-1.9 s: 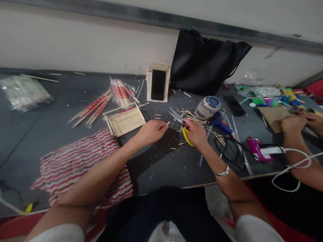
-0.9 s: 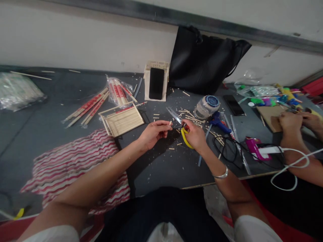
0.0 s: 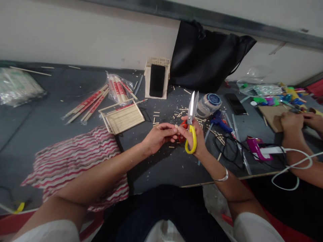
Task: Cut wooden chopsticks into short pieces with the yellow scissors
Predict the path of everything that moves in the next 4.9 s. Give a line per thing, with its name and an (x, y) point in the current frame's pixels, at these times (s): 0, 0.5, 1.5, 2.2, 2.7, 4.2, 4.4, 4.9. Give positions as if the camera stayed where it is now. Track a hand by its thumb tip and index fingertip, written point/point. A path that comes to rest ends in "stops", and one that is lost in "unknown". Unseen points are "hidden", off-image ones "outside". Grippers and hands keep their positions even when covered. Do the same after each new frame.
yellow-handled scissors: (191, 124) (193, 124) (202, 120) (183, 126) (200, 115) (192, 122) stops
short wooden chopstick piece: (176, 126) (178, 128) (172, 122) (169, 123) (176, 126) (171, 120) (171, 119) (169, 117)
left hand: (180, 130)/(177, 130) (182, 133)/(179, 132) (176, 126)/(172, 125) (173, 125)/(169, 125) (179, 130)/(176, 128) (175, 122)/(171, 123) (174, 121)/(170, 122) (172, 120)/(169, 121)
right hand: (177, 127)/(182, 121) (178, 129)/(182, 118) (199, 122)/(195, 114) (184, 130)/(180, 124) (202, 121)/(198, 112) (195, 126)/(189, 120) stops

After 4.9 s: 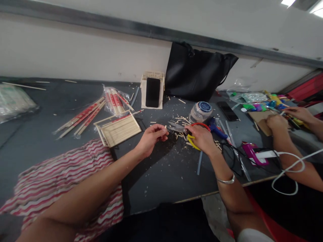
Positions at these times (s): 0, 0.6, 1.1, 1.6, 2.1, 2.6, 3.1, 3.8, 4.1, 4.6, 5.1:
yellow-handled scissors: (187, 131) (192, 121) (175, 117) (173, 116) (182, 122) (184, 120) (182, 122) (178, 124) (176, 126) (179, 123) (181, 121)
short wooden chopstick piece: (166, 127) (164, 127) (164, 127) (163, 127) (167, 129) (167, 129) (168, 130) (160, 122) (165, 128) (169, 134) (168, 138)
longer wooden chopstick section: hidden hidden hidden hidden (171, 128) (171, 127) (171, 129) (165, 124) (167, 124) (171, 132) (169, 136)
left hand: (169, 130)/(165, 131) (168, 130)/(163, 131) (169, 130)/(164, 131) (168, 128)/(163, 130) (170, 132)/(168, 133) (169, 131)/(167, 133) (170, 132)/(168, 133) (162, 123)/(159, 125) (169, 128)/(167, 131) (173, 136)/(168, 137) (170, 136)/(170, 138)
right hand: (191, 135)/(184, 129) (194, 126)/(189, 120) (177, 117)/(173, 114) (176, 120)/(172, 114) (170, 126)/(174, 116) (173, 124)/(177, 113) (170, 124)/(176, 117) (165, 130)/(170, 119) (162, 132)/(168, 123) (166, 129)/(172, 120) (167, 128)/(173, 118)

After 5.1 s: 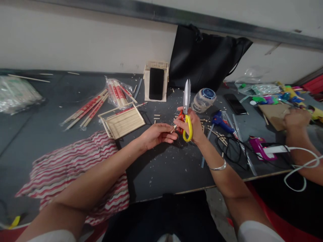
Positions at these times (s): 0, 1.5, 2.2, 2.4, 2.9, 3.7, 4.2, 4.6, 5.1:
yellow-handled scissors: (186, 114) (187, 113) (188, 114) (181, 119) (176, 126) (177, 127) (178, 127) stops
short wooden chopstick piece: (172, 131) (173, 130) (165, 115) (159, 105) (162, 110) (163, 110) (163, 111) (163, 112) hidden
longer wooden chopstick section: (174, 128) (175, 127) (169, 111) (162, 102) (167, 107) stops
left hand: (175, 129)/(175, 130) (174, 130)/(175, 130) (167, 116)/(166, 120) (159, 109)/(158, 113) (160, 113)/(162, 118) (160, 114)/(163, 117) (161, 115)/(162, 118) (161, 114)/(163, 118) (160, 111)/(158, 112)
right hand: (172, 121)/(178, 110) (173, 119)/(180, 110) (178, 114)/(178, 109) (171, 123)/(170, 114) (164, 131)/(165, 120) (165, 132)/(164, 122) (166, 130)/(166, 123) (167, 128)/(166, 123) (167, 127)/(170, 126)

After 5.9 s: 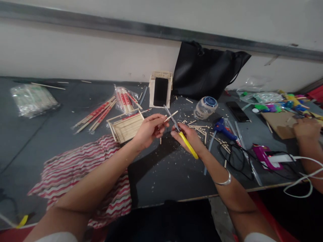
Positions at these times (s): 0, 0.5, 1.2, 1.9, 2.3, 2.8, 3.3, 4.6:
yellow-handled scissors: (181, 132) (180, 133) (179, 135) (178, 134) (179, 135) (182, 127) (187, 124) (178, 129)
longer wooden chopstick section: (172, 116) (172, 116) (171, 117) (171, 116) (173, 118) (167, 113) (175, 128) (174, 131)
left hand: (167, 118)/(165, 120) (169, 120)/(167, 120) (166, 121)/(166, 127) (166, 121)/(166, 125) (167, 122)/(168, 126) (162, 117)/(164, 121) (173, 130)/(173, 134) (170, 134)/(169, 139)
right hand: (170, 133)/(172, 132) (169, 134)/(172, 133) (168, 135)/(170, 133) (170, 135)/(170, 132) (174, 135)/(171, 133) (176, 128)/(176, 122) (177, 126)/(178, 123) (175, 130)/(173, 125)

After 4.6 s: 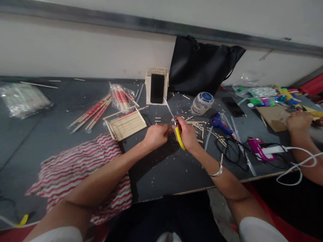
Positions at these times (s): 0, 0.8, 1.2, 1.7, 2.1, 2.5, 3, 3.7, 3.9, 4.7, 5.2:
yellow-handled scissors: (176, 125) (176, 127) (177, 128) (176, 129) (176, 129) (177, 128) (177, 130) (176, 130) (177, 131) (187, 118) (177, 130)
longer wooden chopstick section: (171, 128) (166, 110) (168, 111) (168, 111) (168, 112) (169, 112) (170, 114) (170, 113) (170, 114) (175, 126) (172, 130)
left hand: (167, 130)/(167, 135) (164, 114)/(162, 118) (164, 116)/(165, 119) (163, 117)/(164, 121) (163, 117)/(164, 120) (162, 117)/(165, 120) (164, 118)/(165, 124) (164, 118)/(163, 126) (165, 118)/(164, 126) (170, 128)/(168, 134) (169, 133)/(170, 136)
right hand: (173, 126)/(171, 121) (167, 129)/(167, 124) (168, 130)/(166, 126) (168, 130)/(166, 126) (173, 132)/(167, 129) (173, 132)/(167, 127) (173, 134)/(166, 127) (172, 135)/(165, 127) (173, 133)/(166, 128) (178, 121)/(178, 113) (174, 133)/(169, 125)

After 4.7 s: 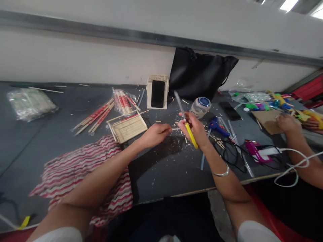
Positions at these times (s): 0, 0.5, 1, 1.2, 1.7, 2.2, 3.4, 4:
yellow-handled scissors: (186, 121) (177, 132) (176, 133) (175, 133) (182, 125) (177, 129) (177, 132) (181, 126)
longer wooden chopstick section: (175, 129) (172, 133) (171, 129) (171, 127) (170, 120) (161, 117) (161, 119) (165, 120)
left hand: (170, 130)/(168, 136) (169, 135)/(170, 139) (167, 136)/(167, 140) (166, 137)/(167, 139) (172, 122)/(173, 123) (166, 118)/(162, 122) (166, 121)/(163, 122) (167, 119)/(167, 125)
right hand: (178, 124)/(177, 116) (174, 136)/(169, 128) (176, 138)/(170, 130) (175, 137)/(171, 130) (181, 127)/(177, 121) (178, 131)/(171, 124) (178, 133)/(170, 128) (181, 128)/(176, 121)

